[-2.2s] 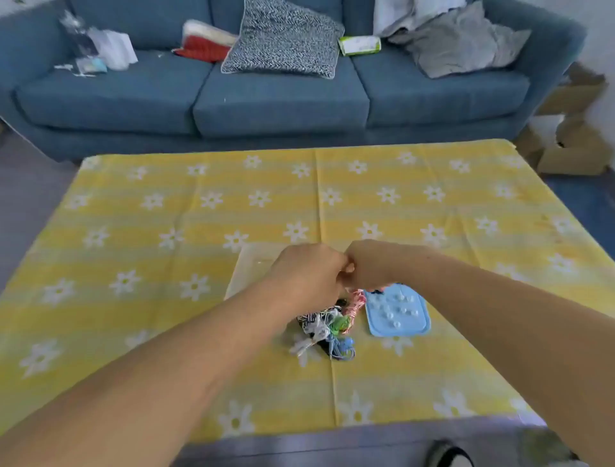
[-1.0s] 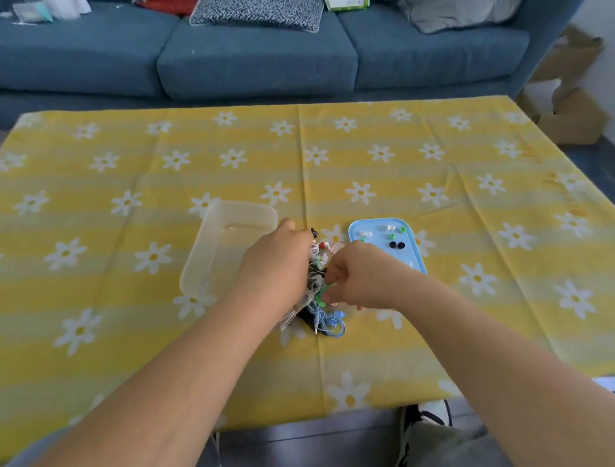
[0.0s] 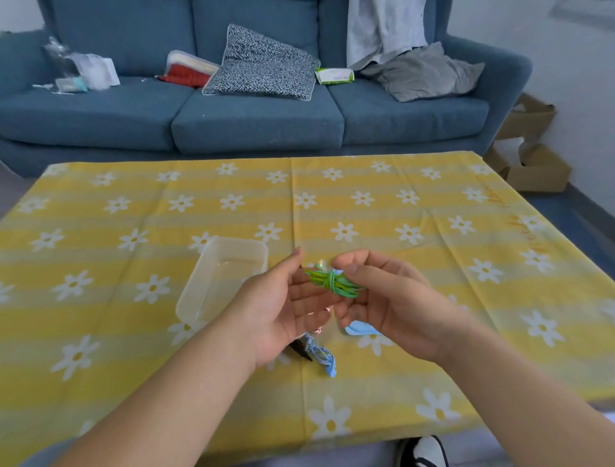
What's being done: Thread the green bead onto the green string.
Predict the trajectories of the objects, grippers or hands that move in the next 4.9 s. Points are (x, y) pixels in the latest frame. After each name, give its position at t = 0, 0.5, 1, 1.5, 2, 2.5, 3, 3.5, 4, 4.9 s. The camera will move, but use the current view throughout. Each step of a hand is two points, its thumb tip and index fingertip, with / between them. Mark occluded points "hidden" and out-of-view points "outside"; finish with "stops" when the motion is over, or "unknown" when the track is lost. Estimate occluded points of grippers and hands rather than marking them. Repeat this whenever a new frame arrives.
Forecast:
green corded earphones: (332, 281) (308, 320) (312, 331) (322, 301) (325, 311) (322, 305) (322, 312) (328, 316) (331, 341) (305, 317)
green bead-like ear tip: (380, 264) (380, 264) (380, 264) (380, 264) (380, 264) (380, 264) (380, 264) (380, 264) (380, 264) (346, 253)
left hand: (306, 249)/(326, 279) (302, 260)/(307, 253) (326, 267)/(330, 275) (319, 275)/(307, 277) (326, 277)/(327, 270) (323, 273)/(314, 265) (322, 275)/(318, 267) (328, 266)/(329, 266) (336, 279)/(339, 279) (310, 257)/(310, 252)
right hand: (338, 275)/(331, 271) (312, 317)/(319, 307) (334, 284)/(335, 279) (342, 277)/(339, 270) (336, 278)/(327, 275) (337, 278)/(330, 274) (338, 283)/(332, 281) (339, 279)/(335, 281) (409, 265)/(402, 268) (360, 249)/(354, 245)

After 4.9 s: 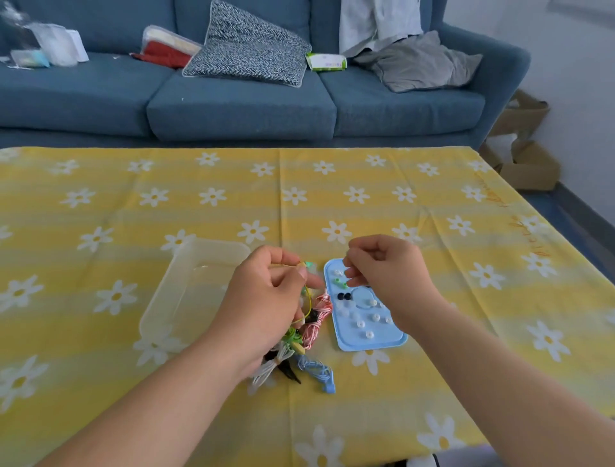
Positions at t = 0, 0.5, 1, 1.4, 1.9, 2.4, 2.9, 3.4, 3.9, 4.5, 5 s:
green corded earphones: (293, 338) (280, 327) (281, 325) (282, 323) (281, 325) (286, 332) (286, 329) (287, 329) (283, 322) (298, 298) (310, 322)
green bead-like ear tip: (343, 261) (312, 254) (310, 249) (307, 250) (309, 253) (307, 254) (307, 255) (312, 260) hidden hidden (326, 284)
left hand: (300, 266)/(300, 260) (295, 260)/(296, 254) (297, 257)/(299, 251) (296, 254)/(298, 250) (298, 257)/(302, 253) (296, 255)/(299, 253) (298, 257)/(300, 255) (303, 264)/(306, 261) (288, 275)/(286, 259) (303, 264)/(301, 255) (321, 264)/(324, 262)
right hand: (357, 255)/(350, 251) (314, 268)/(312, 259) (315, 264)/(309, 256) (315, 259)/(309, 256) (318, 265)/(310, 262) (311, 263)/(307, 264) (317, 266)/(316, 259) (323, 263)/(318, 251) (325, 275)/(320, 271) (316, 289)/(313, 286) (364, 261)/(352, 266)

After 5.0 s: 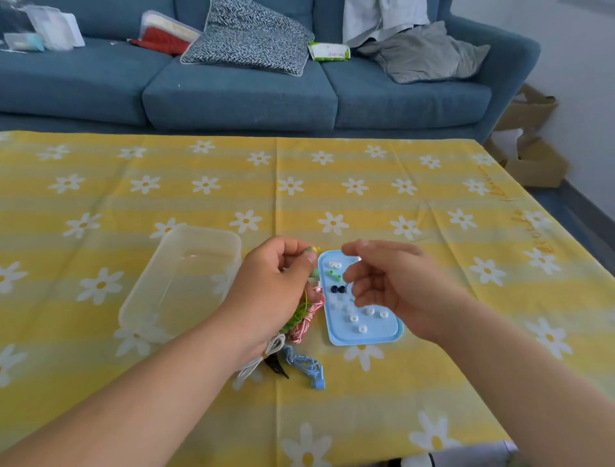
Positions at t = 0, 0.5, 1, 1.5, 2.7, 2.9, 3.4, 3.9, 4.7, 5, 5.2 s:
green corded earphones: (297, 314) (302, 325) (262, 305) (246, 289) (252, 291) (252, 288) (251, 287) (247, 286) (170, 260) (166, 257) (187, 270)
green bead-like ear tip: (315, 273) (317, 305) (295, 284) (283, 266) (285, 270) (284, 268) (283, 267) (278, 260) (199, 252) (175, 249) (192, 247)
green bead-like ear tip: hidden hidden hidden (301, 239) (297, 243) (294, 240) (294, 242) (286, 236) hidden hidden hidden
left hand: (311, 253)/(314, 250) (324, 285)/(325, 278) (304, 266)/(297, 257) (286, 249)/(285, 242) (287, 250)/(285, 244) (285, 248)/(284, 242) (283, 248)/(282, 241) (278, 242)/(275, 235) (191, 233)/(191, 223) (200, 241)/(190, 237) (204, 262)/(198, 238)
right hand: (356, 251)/(344, 256) (371, 268)/(372, 277) (324, 253)/(326, 243) (307, 245)/(300, 239) (298, 253)/(294, 255) (292, 249)/(288, 255) (295, 253)/(295, 252) (306, 261)/(292, 237) (199, 260)/(213, 263) (223, 270)/(206, 251) (254, 258)/(234, 229)

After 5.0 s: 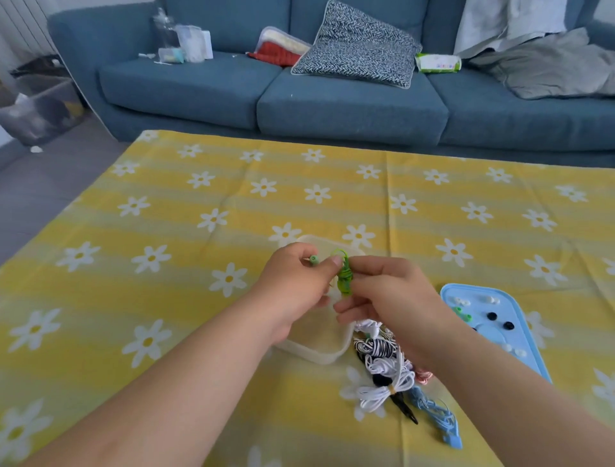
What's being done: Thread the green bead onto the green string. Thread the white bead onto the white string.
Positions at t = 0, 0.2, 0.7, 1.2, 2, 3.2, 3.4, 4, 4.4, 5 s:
green corded earphones: (344, 277) (344, 290) (337, 288) (330, 287) stops
white corded earphones: hidden hidden hidden hidden (409, 278) (445, 320) (436, 310) (459, 347) (457, 387) (443, 369)
green bead-like ear tip: (313, 260) (323, 259) hidden hidden hidden (334, 267) stops
left hand: (339, 256)/(321, 248) (333, 277)/(323, 249) (370, 280)/(377, 271) (376, 312)/(388, 316) (480, 271)/(458, 286) (503, 340)/(509, 329) (488, 327)/(486, 304) (498, 326)/(496, 320) (496, 368)/(498, 357) (485, 348)/(485, 338)
right hand: (359, 290)/(342, 267) (393, 283)/(371, 248) (421, 289)/(408, 282) (440, 327)/(427, 335) (480, 315)/(447, 311) (500, 352)/(477, 328) (503, 350)/(481, 322) (535, 337)/(542, 321) (544, 388)/(550, 395) (518, 375)/(514, 386)

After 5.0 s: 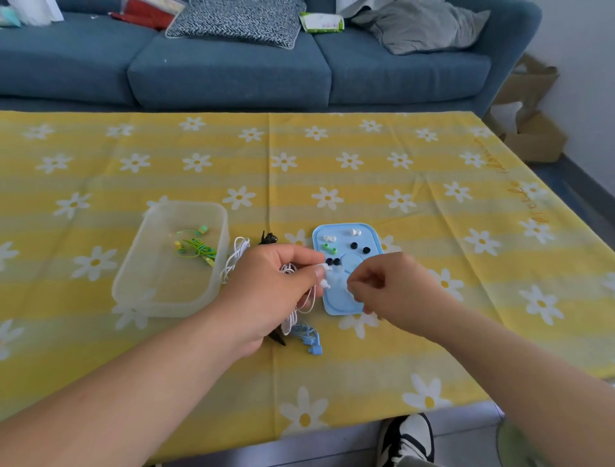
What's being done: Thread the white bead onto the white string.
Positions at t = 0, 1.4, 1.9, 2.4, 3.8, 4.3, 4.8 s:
white corded earphones: (291, 294) (285, 268) (288, 266) (287, 265) (274, 271) stops
white bead-like ear tip: hidden (324, 244) (325, 243) (319, 243) (312, 232) stops
left hand: (322, 268)/(323, 260) (320, 244)/(318, 241) (319, 246)/(318, 240) (316, 244)/(315, 240) (311, 248)/(305, 226) stops
right hand: (360, 286)/(355, 295) (335, 256)/(324, 252) (341, 254)/(328, 248) (339, 263)/(320, 249) (328, 247)/(322, 248) (325, 254)/(320, 250) (330, 247)/(324, 248)

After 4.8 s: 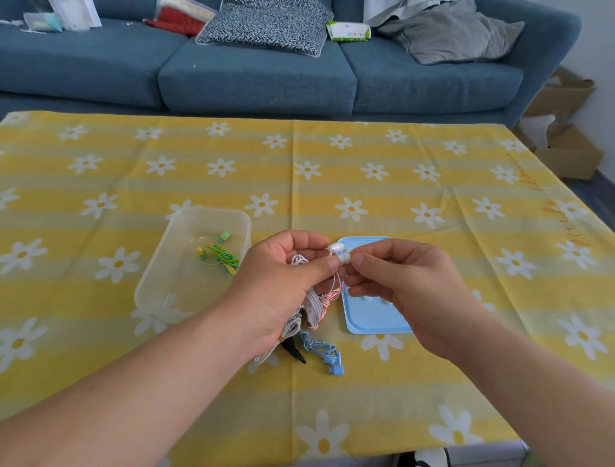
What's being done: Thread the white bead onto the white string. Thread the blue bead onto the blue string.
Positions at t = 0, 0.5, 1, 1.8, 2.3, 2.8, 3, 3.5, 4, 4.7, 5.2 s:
white corded earphones: (311, 294) (307, 291) (203, 259) (208, 269) (213, 276) stops
blue corded earphones: (324, 352) (324, 352) (324, 352) (324, 352) (334, 353) (313, 296) (301, 290) (298, 283) (303, 293) (323, 291) (347, 293)
white bead-like ear tip: (339, 247) (335, 240) (235, 211) (212, 244) (199, 263) stops
white bead-like ear tip: (346, 258) (345, 251) (244, 221) (220, 245) (207, 259) stops
left hand: (342, 263)/(331, 243) (335, 254)/(328, 236) (240, 226)/(232, 211) (234, 245)/(243, 244) (326, 332)/(338, 328) (317, 279)/(335, 281) (302, 280)/(326, 266) (314, 249)/(321, 257) (320, 258)/(325, 251) (330, 257)/(339, 257) (348, 263)/(356, 262)
right hand: (358, 263)/(352, 264) (359, 259)/(352, 257) (305, 256)/(289, 247) (274, 260)/(265, 264) (350, 315)/(346, 333) (348, 303)/(325, 284) (332, 307)/(315, 288) (335, 283)/(320, 277) (346, 276)/(331, 260) (341, 279)/(336, 280) (390, 271)/(389, 269)

